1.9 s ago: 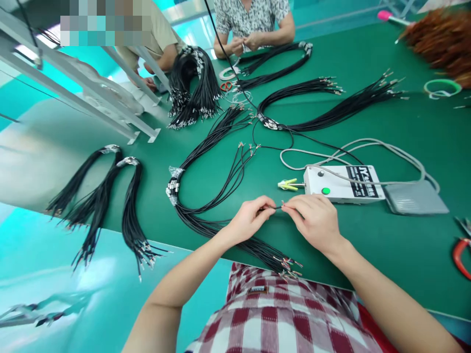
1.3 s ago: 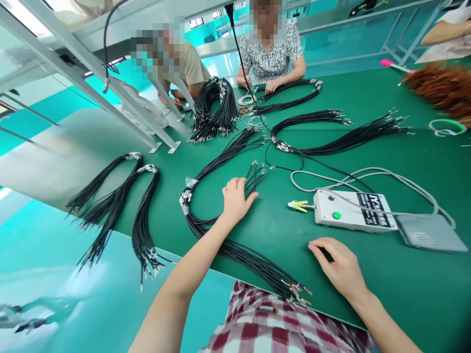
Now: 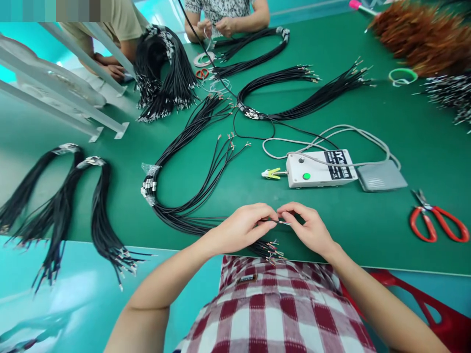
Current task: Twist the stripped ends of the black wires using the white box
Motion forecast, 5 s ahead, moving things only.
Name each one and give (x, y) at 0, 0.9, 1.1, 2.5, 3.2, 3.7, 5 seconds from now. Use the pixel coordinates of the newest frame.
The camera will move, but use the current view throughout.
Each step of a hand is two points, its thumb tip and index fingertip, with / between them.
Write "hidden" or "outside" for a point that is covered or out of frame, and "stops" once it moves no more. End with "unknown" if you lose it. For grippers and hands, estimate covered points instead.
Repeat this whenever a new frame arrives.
black wire with stripped end: (277, 221) (267, 206) (267, 206) (262, 195) (256, 175) (259, 176) hidden
left hand: (275, 223)/(278, 226) (273, 208)/(264, 210) (273, 209)/(264, 212) (263, 192)/(262, 200) (257, 173)/(254, 178) (259, 172)/(257, 177) unknown
right hand: (282, 214)/(277, 214) (275, 205)/(273, 205) (271, 201)/(269, 203) (274, 198)/(275, 193) (275, 169)/(274, 178) (273, 169)/(276, 180) (299, 209)/(296, 206)

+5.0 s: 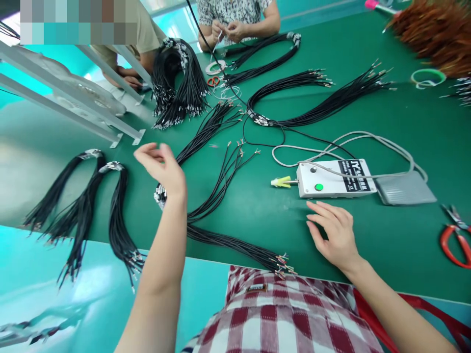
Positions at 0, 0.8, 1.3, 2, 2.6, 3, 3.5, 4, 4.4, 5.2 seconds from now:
black wire with stripped end: hidden (259, 248) (265, 232) (276, 216) (268, 212) (268, 212) (269, 217) (270, 214) (270, 214) (275, 210)
right hand: (311, 220)/(308, 217) (306, 220)/(302, 216) (303, 222)/(298, 218) (278, 219)/(278, 213) (280, 212)/(276, 209) (270, 210)/(268, 213) (271, 218)/(273, 221) (273, 215)/(273, 221) (273, 214)/(272, 220) (280, 210)/(277, 214)

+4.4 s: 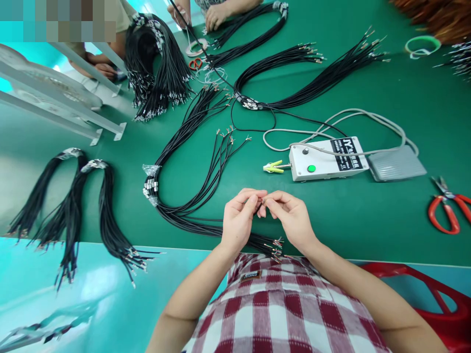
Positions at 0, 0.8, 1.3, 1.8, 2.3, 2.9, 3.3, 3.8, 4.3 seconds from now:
black wire with stripped end: (261, 200) (267, 196) (264, 189) (266, 190) (267, 190) (258, 169) (260, 168) (262, 168) (258, 169)
left hand: (260, 195)/(266, 194) (265, 197)/(266, 198) (268, 187)/(263, 191) (268, 186)/(263, 191) (267, 187)/(266, 192) (259, 167)/(256, 170) (261, 165)/(259, 168) (262, 166)/(260, 169) (256, 166)/(255, 169)
right hand: (264, 199)/(264, 206) (272, 195)/(270, 199) (265, 195)/(272, 191) (279, 189)/(278, 194) (271, 188)/(277, 193) (277, 162)/(276, 173) (277, 162)/(279, 173) (297, 168)/(290, 162) (318, 180)/(314, 173)

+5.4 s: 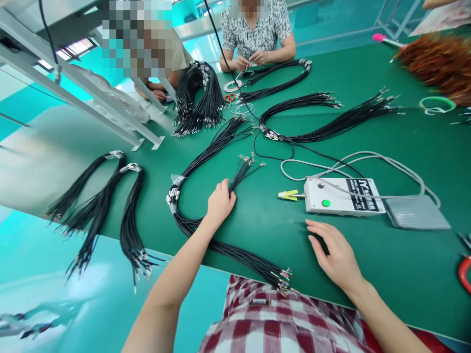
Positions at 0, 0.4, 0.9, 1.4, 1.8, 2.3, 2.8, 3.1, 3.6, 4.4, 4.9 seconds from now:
black wire with stripped end: hidden hidden (248, 256) (262, 260) (265, 244) (275, 228) (273, 229) (284, 232) (280, 213) stops
left hand: (234, 193)/(230, 182) (231, 191)/(228, 185) (242, 256)/(242, 260) (262, 258)/(249, 266) (261, 243)/(258, 248) (268, 232)/(267, 239) (270, 233)/(269, 243) (289, 231)/(286, 237) (286, 211)/(285, 216) (282, 208)/(280, 207) (282, 214)/(281, 203)
right hand: (311, 238)/(307, 229) (313, 239)/(309, 229) (314, 238)/(310, 229) (316, 238)/(310, 232) (316, 236)/(311, 232) (318, 231)/(313, 227) (316, 232)/(310, 232) (309, 232)/(304, 235) (292, 229)/(287, 230) (287, 207)/(284, 213) (282, 209)/(281, 213)

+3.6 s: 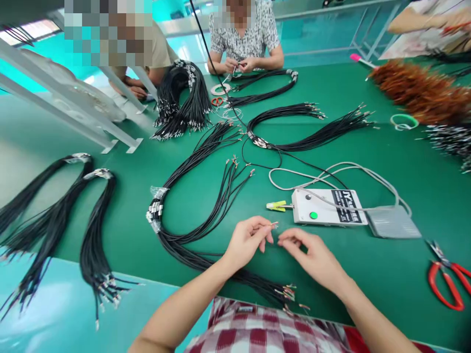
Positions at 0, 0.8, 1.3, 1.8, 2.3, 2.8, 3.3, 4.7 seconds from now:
black wire with stripped end: (268, 227) (269, 224) (269, 228) (275, 233) (268, 229) (278, 228) (277, 232) (257, 217)
left hand: (274, 226)/(274, 230) (270, 222)/(269, 220) (270, 228)/(269, 215) (281, 232)/(281, 230) (269, 224)/(268, 229) (282, 229)/(280, 224) (274, 234)/(278, 237) (259, 216)/(258, 220)
right hand: (281, 244)/(276, 244) (275, 221)/(273, 226) (270, 224)/(269, 227) (277, 230)/(276, 235) (272, 227)/(273, 234) (275, 227)/(275, 232) (282, 231)/(280, 237) (278, 212)/(280, 215)

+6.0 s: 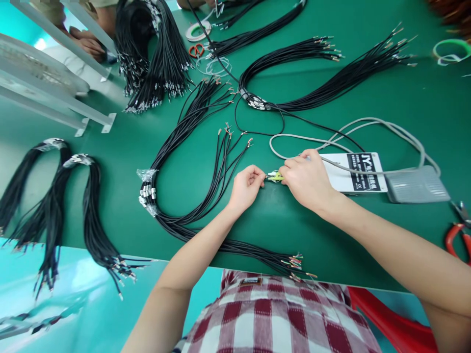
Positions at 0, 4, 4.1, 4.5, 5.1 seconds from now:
black wire with stripped end: hidden (281, 241) (297, 246) (281, 210) (283, 211)
left hand: (267, 175)/(264, 179) (280, 242)/(281, 242) (296, 246)/(297, 248) (288, 212)/(286, 212) (289, 213)/(285, 211)

